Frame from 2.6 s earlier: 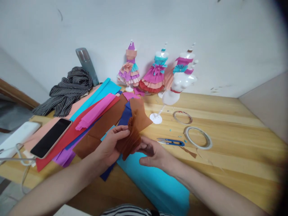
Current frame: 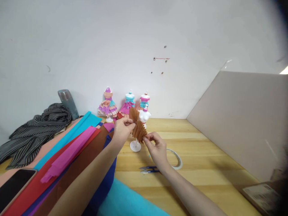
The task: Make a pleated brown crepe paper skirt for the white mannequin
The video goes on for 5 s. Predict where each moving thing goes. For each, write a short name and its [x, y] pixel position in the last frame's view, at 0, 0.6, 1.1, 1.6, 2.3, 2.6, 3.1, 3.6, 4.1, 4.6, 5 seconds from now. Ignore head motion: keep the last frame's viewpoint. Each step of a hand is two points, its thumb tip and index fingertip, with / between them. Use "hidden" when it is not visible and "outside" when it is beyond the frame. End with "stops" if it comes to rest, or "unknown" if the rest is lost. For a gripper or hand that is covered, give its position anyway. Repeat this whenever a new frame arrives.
pleated brown crepe paper strip: [139, 128] [139, 127] [138, 126] [140, 126] [140, 125] [140, 125] [139, 127] [132, 161] [125, 168] [124, 171] [125, 168]
right hand: [145, 137]/[146, 141] [145, 138]/[145, 141] [145, 138]/[145, 141] [144, 138]/[145, 140] [144, 138]/[145, 141] [144, 138]/[145, 141] [142, 141]/[144, 145] [144, 142]/[144, 148] [133, 171]/[125, 161] [134, 179]/[132, 179] [137, 180]/[137, 181]

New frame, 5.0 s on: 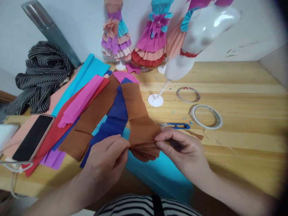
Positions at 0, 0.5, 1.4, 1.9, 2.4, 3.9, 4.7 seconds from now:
left hand: [125, 146]/[130, 150] [126, 143]/[130, 139] [126, 141]/[129, 140] [127, 144]/[130, 141] [125, 142]/[134, 132] [120, 143]/[135, 134] [124, 144]/[133, 139]
right hand: [156, 139]/[156, 141] [159, 137]/[160, 139] [158, 141]/[159, 141] [157, 137]/[157, 138] [157, 143]/[157, 140] [151, 152]/[149, 144] [153, 148]/[151, 149]

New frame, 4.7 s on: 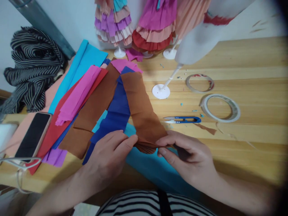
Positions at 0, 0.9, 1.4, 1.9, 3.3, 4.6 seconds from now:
left hand: [126, 143]/[137, 138] [128, 144]/[136, 144] [129, 141]/[135, 142] [129, 142]/[135, 145] [130, 142]/[137, 141] [134, 145]/[146, 146]
right hand: [160, 147]/[157, 148] [164, 142]/[166, 143] [164, 142]/[167, 146] [163, 139]/[166, 140] [162, 138]/[166, 142] [167, 145]/[167, 148]

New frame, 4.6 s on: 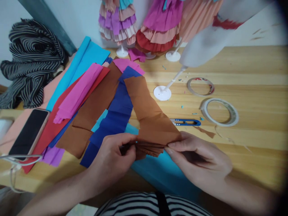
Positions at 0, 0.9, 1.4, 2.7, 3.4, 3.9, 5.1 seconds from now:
pleated brown crepe paper strip: [150, 122] [152, 118] [152, 119] [150, 119] [153, 120] [157, 126] [153, 129]
left hand: [134, 145]/[146, 148] [131, 146]/[141, 144] [129, 144]/[144, 137] [132, 144]/[140, 146] [133, 143]/[141, 144] [137, 152]/[148, 158] [136, 154]/[148, 162]
right hand: [168, 147]/[169, 150] [169, 138]/[166, 142] [170, 142]/[167, 146] [165, 136]/[158, 132] [168, 136]/[168, 139] [170, 140]/[171, 143] [165, 140]/[167, 138]

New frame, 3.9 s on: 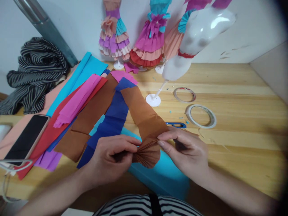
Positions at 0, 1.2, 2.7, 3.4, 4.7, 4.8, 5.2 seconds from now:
pleated brown crepe paper strip: [147, 127] [144, 130] [138, 125] [139, 122] [123, 100] [120, 91] [133, 65]
left hand: [130, 149]/[139, 153] [129, 152]/[140, 157] [127, 142]/[135, 146] [128, 142]/[135, 144] [112, 101]/[109, 98] [112, 89]/[108, 88] [123, 51]/[123, 53]
right hand: [158, 139]/[158, 141] [155, 140]/[156, 138] [140, 146]/[137, 146] [143, 142]/[139, 143] [166, 110]/[160, 106] [167, 105]/[161, 103] [172, 87]/[169, 86]

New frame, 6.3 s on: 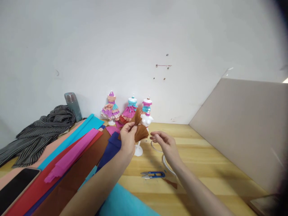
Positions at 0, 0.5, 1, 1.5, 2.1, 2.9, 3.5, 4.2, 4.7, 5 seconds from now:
pleated brown crepe paper strip: [140, 128] [141, 127] [141, 127] [141, 127] [142, 127] [142, 127] [142, 125] [141, 126] [133, 133] [128, 141]
left hand: [138, 125]/[135, 124] [139, 126]/[138, 125] [139, 127]/[139, 125] [140, 127]/[139, 126] [140, 128]/[141, 126] [139, 128]/[142, 127] [138, 128]/[142, 129] [137, 129]/[140, 128] [130, 133]/[131, 131] [123, 142]/[121, 137]
right hand: [154, 134]/[151, 134] [149, 135]/[148, 129] [148, 136]/[147, 129] [148, 135]/[148, 129] [146, 133]/[147, 127] [146, 130]/[146, 129] [145, 130]/[146, 128] [146, 130]/[145, 128] [151, 127]/[150, 125] [158, 127]/[158, 123]

